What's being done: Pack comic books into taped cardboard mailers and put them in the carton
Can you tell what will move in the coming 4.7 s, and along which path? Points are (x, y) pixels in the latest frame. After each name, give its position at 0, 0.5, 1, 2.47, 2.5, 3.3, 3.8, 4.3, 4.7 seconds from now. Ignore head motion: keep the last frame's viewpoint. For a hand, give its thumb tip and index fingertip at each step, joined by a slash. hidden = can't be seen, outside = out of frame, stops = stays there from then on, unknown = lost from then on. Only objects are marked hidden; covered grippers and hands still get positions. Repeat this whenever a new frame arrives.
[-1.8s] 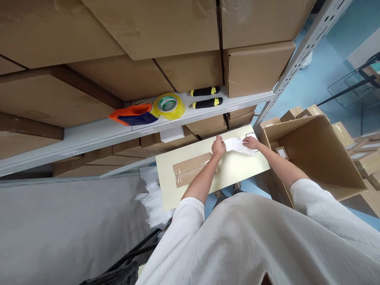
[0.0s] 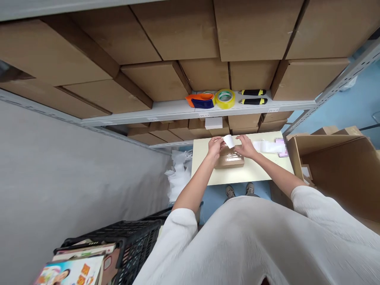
small taped cardboard mailer: (229, 159) (229, 159) (229, 159) (229, 159) (229, 159) (229, 159) (229, 159) (229, 159) (222, 163)
white adhesive label: (229, 142) (221, 147) (229, 151) (228, 151) (228, 151) (227, 152) (227, 153) (229, 156) (229, 160)
left hand: (155, 137)/(152, 136) (141, 146)/(139, 147) (147, 149)/(144, 144) (148, 158)/(147, 152) (148, 158)/(147, 152) (148, 159)/(148, 153) (155, 162)/(156, 150) (156, 165)/(151, 150) (152, 166)/(144, 151)
right hand: (166, 147)/(166, 138) (162, 143)/(160, 144) (163, 151)/(163, 150) (169, 150)/(166, 142) (169, 149)/(166, 142) (168, 149)/(163, 144) (155, 161)/(156, 150) (162, 159)/(165, 147) (168, 158)/(172, 148)

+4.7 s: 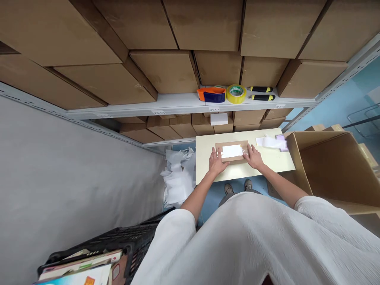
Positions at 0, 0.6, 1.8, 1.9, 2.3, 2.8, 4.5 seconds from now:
small taped cardboard mailer: (232, 151) (241, 157) (362, 188) (365, 193) (365, 197) (340, 191) (247, 171)
white adhesive label: (232, 150) (241, 156) (341, 192) (343, 199) (341, 207) (315, 205) (239, 183)
left hand: (160, 161)/(150, 146) (164, 156)/(157, 142) (247, 145)/(250, 137) (248, 148)/(252, 141) (247, 150)/(253, 145) (239, 150)/(243, 145) (212, 157)/(213, 156)
right hand: (174, 152)/(178, 143) (180, 151)/(184, 142) (276, 154)/(277, 151) (275, 158)/(277, 155) (269, 163)/(270, 161) (253, 165)/(256, 165) (204, 166)/(206, 167)

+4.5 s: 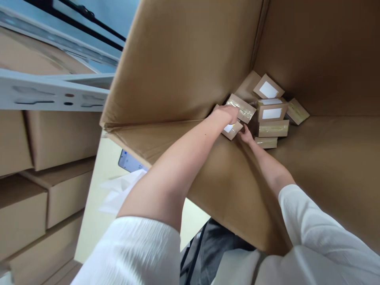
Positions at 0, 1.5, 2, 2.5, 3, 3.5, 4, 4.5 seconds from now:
left hand: (164, 119)/(166, 111) outside/(57, 274) outside outside outside outside outside outside
right hand: (168, 131)/(174, 123) (89, 272)/(87, 256) outside outside outside outside outside outside

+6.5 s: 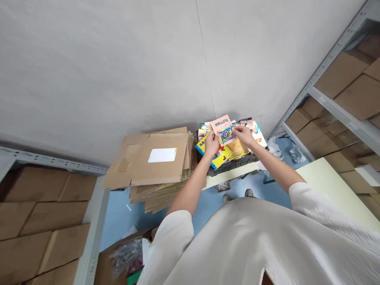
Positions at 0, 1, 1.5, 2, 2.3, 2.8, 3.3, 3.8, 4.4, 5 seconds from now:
small pink comic book: (224, 130) (334, 251) outside outside (308, 283) (307, 281) (288, 257) (296, 264) (300, 267) (303, 264)
left hand: (152, 131)/(151, 132) (238, 178)/(241, 173) (254, 182)/(257, 181) (243, 175)/(245, 175) (242, 175)/(245, 175) (246, 179)/(246, 177) (242, 165)/(242, 166) (241, 170)/(242, 168) (248, 170)/(247, 171) (238, 176)/(244, 177)
right hand: (162, 127)/(162, 129) (258, 187)/(256, 189) (274, 197)/(272, 197) (255, 188)/(253, 186) (253, 190)/(251, 188) (251, 184)/(255, 186) (251, 179)/(249, 177) (250, 182)/(248, 179) (251, 178)/(249, 176) (242, 185)/(242, 178)

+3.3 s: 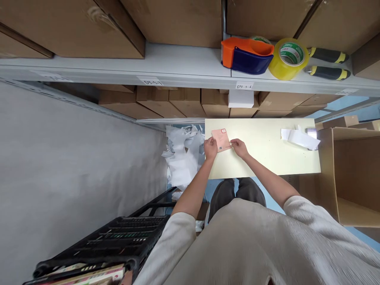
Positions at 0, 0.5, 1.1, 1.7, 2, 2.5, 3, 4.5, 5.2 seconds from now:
small pink comic book: (221, 140) (225, 137) (227, 137) (227, 133) (228, 133) (219, 80) stops
black and yellow utility knife: (328, 73) (328, 73) (328, 73) (328, 73) (328, 73) (328, 73) (328, 73) (307, 161) (319, 164)
left hand: (145, 138)/(147, 139) (151, 141)/(150, 136) (154, 136)/(155, 134) (155, 152)/(160, 143) (156, 151)/(160, 143) (158, 150)/(160, 140) (169, 150)/(169, 139) (183, 156)/(184, 149) (180, 163)/(182, 155)
right hand: (163, 142)/(161, 141) (166, 143)/(163, 140) (162, 140)/(160, 137) (166, 154)/(160, 144) (165, 153)/(160, 144) (166, 154)/(161, 144) (186, 145)/(181, 135) (206, 147)/(206, 144) (205, 149)/(207, 145)

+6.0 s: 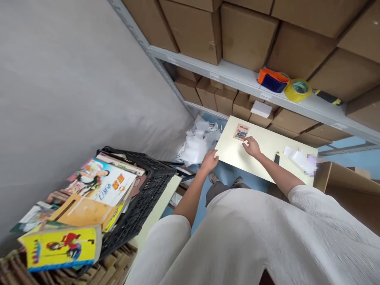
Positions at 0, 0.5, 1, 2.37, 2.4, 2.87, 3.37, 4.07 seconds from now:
white foam wrapping sheet: (194, 150) (194, 150) (194, 150) (160, 118) (161, 117) (184, 126) (221, 161) (226, 178)
left hand: (148, 155)/(149, 149) (126, 154)/(127, 148) (123, 153)/(123, 149) (125, 146)/(123, 143) (125, 146)/(123, 142) (129, 140)/(130, 134) (156, 147)/(158, 141) (174, 162)/(175, 154)
right hand: (174, 142)/(173, 139) (144, 140)/(143, 140) (134, 139)/(132, 140) (127, 136)/(125, 136) (127, 136)/(125, 135) (141, 130)/(140, 127) (177, 142)/(179, 135) (180, 162)/(180, 154)

